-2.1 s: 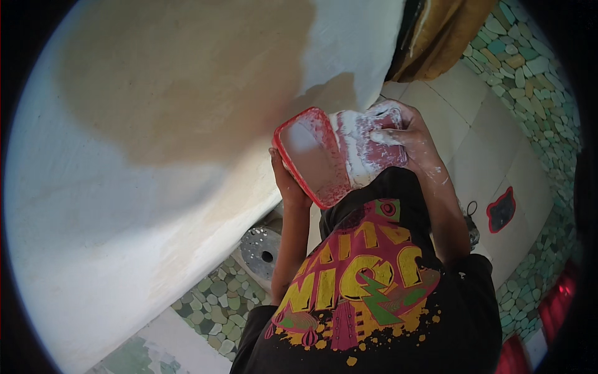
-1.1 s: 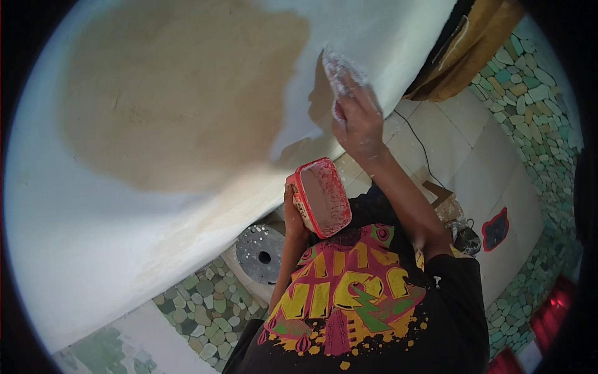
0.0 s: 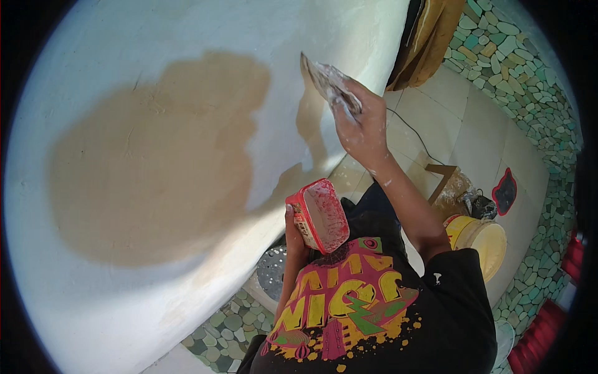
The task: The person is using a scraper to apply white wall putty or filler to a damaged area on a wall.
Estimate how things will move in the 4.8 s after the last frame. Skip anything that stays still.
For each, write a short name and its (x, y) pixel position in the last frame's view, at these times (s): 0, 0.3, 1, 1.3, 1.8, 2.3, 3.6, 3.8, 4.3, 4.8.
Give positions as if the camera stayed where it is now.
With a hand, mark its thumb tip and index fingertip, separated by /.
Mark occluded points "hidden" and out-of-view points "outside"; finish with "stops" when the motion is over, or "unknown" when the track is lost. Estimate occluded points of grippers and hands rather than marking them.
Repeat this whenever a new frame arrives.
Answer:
putty-covered red scraper: (331, 85) (330, 64) (330, 70) (331, 63) (327, 88) (351, 73) (331, 78) (360, 67) (340, 67) (339, 98)
left hand: (286, 206)/(307, 198) (286, 203)/(307, 195) (288, 199)/(311, 194) (290, 197)/(312, 193) (291, 197)/(314, 191) (287, 200)/(307, 192) (291, 193)/(312, 187) (286, 193)/(306, 184) stops
right hand: (340, 94)/(334, 69) (344, 80)/(333, 54) (337, 89)/(324, 68) (340, 83)/(325, 60) (337, 99)/(326, 72) (355, 81)/(349, 59) (342, 95)/(330, 63) (356, 88)/(347, 54) (342, 94)/(328, 67) (341, 112)/(328, 77)

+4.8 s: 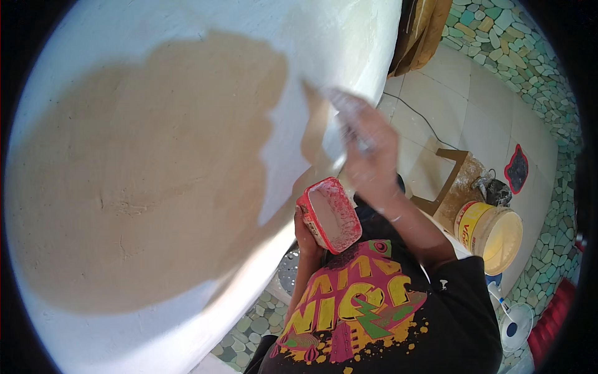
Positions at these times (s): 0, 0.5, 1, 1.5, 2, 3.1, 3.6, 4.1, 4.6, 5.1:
red plastic putty tub: (331, 215) (332, 213) (332, 215) (329, 216) (331, 213) (335, 207) (337, 206) (344, 196) (362, 207) (374, 191)
putty-covered red scraper: (346, 113) (345, 68) (361, 90) (349, 78) (348, 106) (368, 63) (366, 51) (369, 77) (323, 157) (322, 88)
left hand: (296, 207)/(316, 194) (298, 204)/(321, 192) (298, 206)/(317, 196) (296, 208)/(316, 195) (299, 203)/(317, 191) (300, 196)/(321, 185) (305, 198)/(324, 186) (307, 191)/(324, 177) (324, 209)/(330, 186) (339, 203)/(348, 182)
right hand: (349, 128)/(331, 91) (349, 104)/(329, 72) (361, 109)/(344, 83) (355, 100)/(342, 74) (347, 117)/(323, 89) (369, 90)/(351, 65) (370, 76)/(348, 51) (372, 103)/(353, 70) (335, 163)/(311, 153) (332, 79)/(309, 76)

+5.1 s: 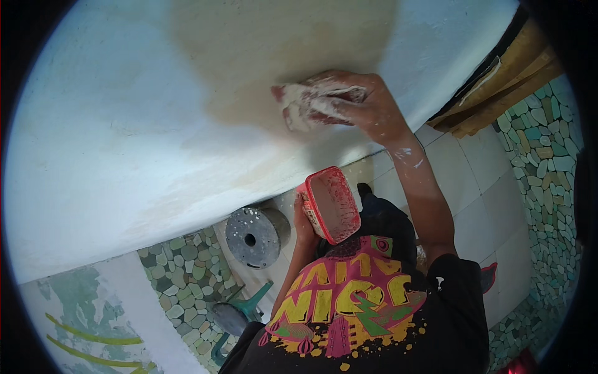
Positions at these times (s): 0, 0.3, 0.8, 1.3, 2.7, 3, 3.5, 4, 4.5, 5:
red plastic putty tub: (331, 205) (337, 201) (341, 198) (332, 184) (336, 148) (336, 150) (332, 150) (342, 153) (340, 168) (334, 161)
putty-covered red scraper: (313, 105) (361, 76) (308, 98) (431, 128) (348, 141) (352, 148) (388, 169) (385, 181) (366, 188) (350, 185)
left hand: (296, 194)/(316, 184) (303, 187)/(322, 181) (307, 186)/(326, 178) (294, 172)/(317, 158) (305, 142)/(329, 123) (304, 137)/(330, 119) (292, 160)/(311, 136) (302, 145)/(326, 133) (290, 160)/(343, 147) (291, 170)/(331, 147)
right hand: (325, 103)/(311, 90) (385, 76)/(370, 58) (322, 100)/(303, 86) (461, 122)/(442, 105) (354, 141)/(349, 127) (354, 143)/(348, 127) (395, 161)/(391, 146) (391, 180)/(390, 170) (373, 182)/(368, 164) (366, 172)/(361, 160)

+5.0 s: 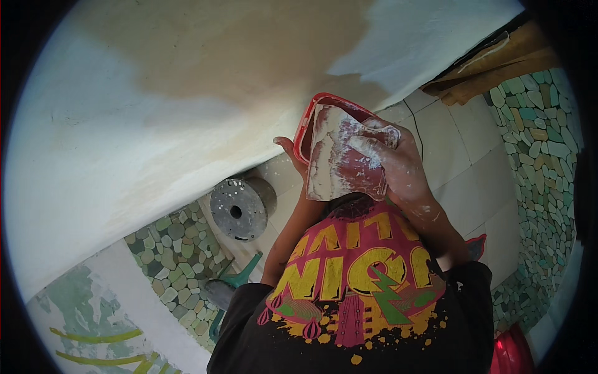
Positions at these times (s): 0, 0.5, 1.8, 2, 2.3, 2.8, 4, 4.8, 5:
red plastic putty tub: (322, 126) (322, 144) (318, 145) (322, 142) (326, 139) (326, 138) (331, 140) (327, 143) (312, 138)
putty-covered red scraper: (346, 154) (334, 144) (351, 150) (335, 137) (334, 127) (337, 125) (341, 134) (337, 140) (354, 143)
left hand: (274, 138)/(319, 111) (280, 124)/(323, 105) (276, 115)/(318, 105) (278, 110)/(322, 97) (283, 112)/(326, 100) (282, 113)/(321, 99) (292, 111)/(329, 109) (288, 111)/(321, 105) (278, 110)/(309, 103)
right hand: (364, 140)/(358, 126) (341, 147)/(333, 133) (349, 150)/(342, 131) (336, 140)/(329, 123) (338, 129)/(328, 117) (339, 128)/(332, 116) (344, 137)/(338, 125) (343, 138)/(335, 124) (358, 130)/(349, 117)

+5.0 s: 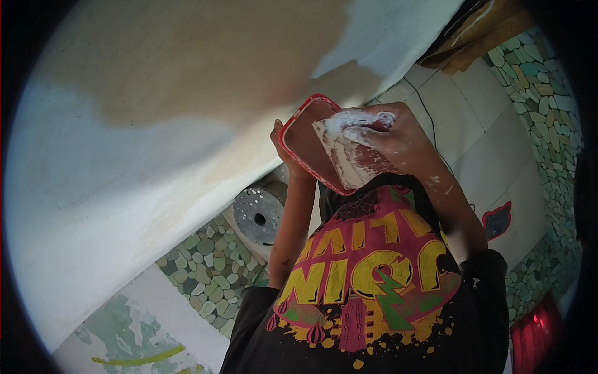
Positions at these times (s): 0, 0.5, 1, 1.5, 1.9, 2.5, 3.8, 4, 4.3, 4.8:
red plastic putty tub: (314, 144) (314, 150) (321, 157) (325, 155) (326, 156) (320, 161) (306, 159) (312, 159) (316, 155) (318, 154)
putty-covered red scraper: (353, 147) (396, 118) (402, 31) (362, 27) (362, 32) (346, 71) (361, 54) (395, 29) (357, 63) (381, 43)
left hand: (273, 123)/(303, 109) (274, 142)/(292, 122) (280, 151)/(300, 131) (282, 146)/(305, 129) (285, 145)/(307, 128) (281, 151)/(303, 134) (267, 151)/(289, 133) (272, 147)/(295, 131) (276, 143)/(298, 128) (280, 140)/(302, 127)
right hand: (355, 133)/(343, 121) (401, 111)/(391, 88) (387, 57)/(386, 8) (352, 62)/(342, 19) (358, 62)/(346, 14) (355, 81)/(331, 39) (361, 86)/(347, 59) (381, 62)/(374, 22) (366, 87)/(343, 43) (369, 74)/(361, 34)

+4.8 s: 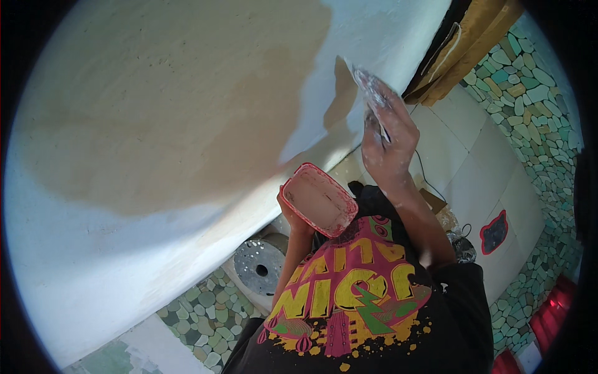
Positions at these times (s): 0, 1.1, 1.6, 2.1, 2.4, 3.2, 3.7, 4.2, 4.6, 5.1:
red plastic putty tub: (319, 200) (315, 198) (315, 198) (312, 196) (308, 197) (305, 201) (305, 204) (332, 204) (336, 205) (333, 209)
putty-covered red scraper: (370, 95) (353, 115) (356, 103) (355, 90) (315, 126) (344, 110) (344, 85) (329, 105) (356, 96) (345, 112)
left hand: (283, 189)/(302, 176) (277, 187)/(299, 172) (278, 188)/(298, 172) (275, 188)/(294, 171) (275, 180)/(296, 165) (282, 174)/(299, 174) (271, 191)/(296, 180) (295, 189)/(319, 177) (299, 195)/(320, 181) (296, 200)/(317, 186)
right hand: (362, 123)/(355, 90) (356, 143)/(341, 115) (357, 131)/(340, 103) (365, 111)/(357, 78) (320, 154)/(300, 127) (351, 104)/(346, 89) (352, 109)/(349, 75) (338, 134)/(324, 109) (351, 116)/(343, 99) (346, 134)/(327, 110)

